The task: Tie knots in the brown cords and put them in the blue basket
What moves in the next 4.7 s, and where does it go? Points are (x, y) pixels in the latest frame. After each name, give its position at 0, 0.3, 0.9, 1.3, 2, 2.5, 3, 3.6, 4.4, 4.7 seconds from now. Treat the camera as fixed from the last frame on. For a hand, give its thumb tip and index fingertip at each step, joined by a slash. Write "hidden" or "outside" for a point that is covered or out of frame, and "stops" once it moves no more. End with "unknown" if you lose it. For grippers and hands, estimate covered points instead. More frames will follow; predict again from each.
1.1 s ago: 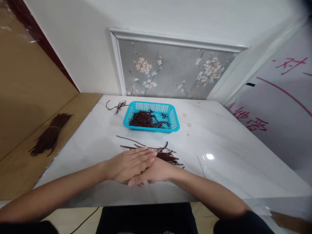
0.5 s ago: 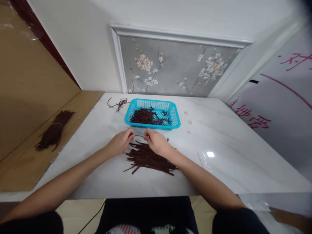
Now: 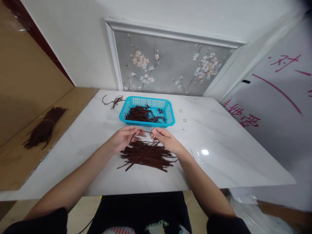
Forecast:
left hand: (139, 129)/(141, 134) (137, 130)/(139, 130) (139, 134)/(138, 132) (140, 135)/(139, 132) (143, 139)/(145, 136) (144, 137)/(143, 132) (142, 139)/(144, 139) (142, 139)/(143, 140) (140, 137)/(142, 136) (139, 137)/(141, 136)
right hand: (153, 132)/(151, 138) (151, 131)/(151, 134) (145, 134)/(144, 136) (143, 135)/(144, 137) (144, 136)/(146, 135) (144, 137)/(144, 136) (146, 136)/(147, 134) (145, 140)/(148, 138) (144, 137)/(147, 137) (143, 137)/(146, 138)

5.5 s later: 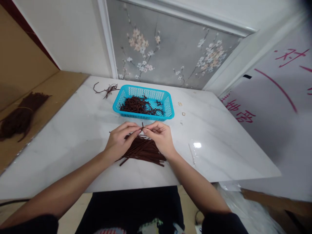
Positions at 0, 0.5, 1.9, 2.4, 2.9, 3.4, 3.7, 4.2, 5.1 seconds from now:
left hand: (138, 131)/(141, 129) (136, 134)/(142, 132) (137, 130)/(137, 131) (136, 126)/(137, 130) (136, 124)/(137, 130) (134, 123)/(136, 129) (137, 127)/(138, 131) (140, 133)/(141, 135) (140, 138)/(141, 141)
right hand: (143, 130)/(146, 130) (142, 133)/(144, 132) (143, 128)/(142, 127) (143, 126)/(143, 127) (143, 124)/(143, 126) (150, 138)/(148, 138) (143, 135)/(141, 129) (143, 130)/(143, 134) (145, 136)/(145, 135)

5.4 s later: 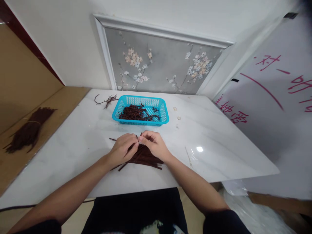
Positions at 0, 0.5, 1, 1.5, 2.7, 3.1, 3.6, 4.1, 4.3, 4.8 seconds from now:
left hand: (137, 143)/(139, 147) (124, 118)/(124, 122) (127, 123)/(124, 121) (127, 124)/(123, 112) (135, 132)/(134, 131) (135, 131)/(134, 131) (132, 130)/(130, 128) (134, 133)/(133, 131) (136, 133)/(134, 132) (137, 135)/(131, 134)
right hand: (138, 137)/(140, 141) (145, 144)/(145, 145) (145, 133)/(145, 135) (146, 131)/(147, 133) (145, 131)/(144, 134) (142, 131)/(143, 134) (137, 138)/(136, 135) (145, 130)/(146, 132) (144, 131)/(144, 133) (140, 134)/(142, 130)

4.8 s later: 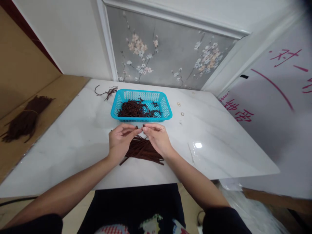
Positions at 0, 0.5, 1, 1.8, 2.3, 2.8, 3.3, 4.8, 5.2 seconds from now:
left hand: (141, 130)/(134, 128) (138, 128)/(139, 126) (138, 131)/(140, 129) (139, 129)/(135, 124) (142, 128)/(140, 125) (142, 128)/(140, 128) (141, 129)/(142, 128) (141, 131)/(138, 131) (143, 130)/(141, 130)

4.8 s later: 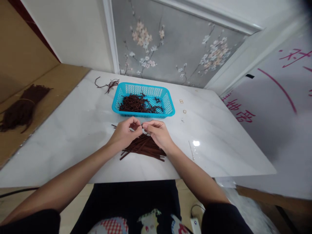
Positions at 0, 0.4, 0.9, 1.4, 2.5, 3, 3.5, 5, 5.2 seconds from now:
left hand: (143, 127)/(140, 127) (145, 125)/(143, 126) (142, 126)/(140, 126) (142, 124)/(141, 122) (142, 126)/(142, 127) (139, 125)/(140, 125) (139, 128)/(141, 128) (140, 121)/(139, 127) (140, 121)/(138, 128)

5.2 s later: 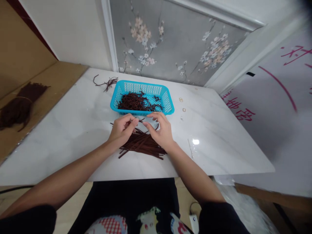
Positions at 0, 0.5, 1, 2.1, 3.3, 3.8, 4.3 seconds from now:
left hand: (139, 119)/(137, 127) (140, 119)/(132, 130) (141, 118)/(140, 128) (140, 120)/(139, 129) (143, 123)/(141, 129) stops
right hand: (145, 123)/(145, 119) (142, 127)/(140, 126) (141, 126)/(141, 125) (145, 127)/(143, 124) (145, 123)/(145, 123) (146, 122)/(146, 124) (147, 121)/(145, 121)

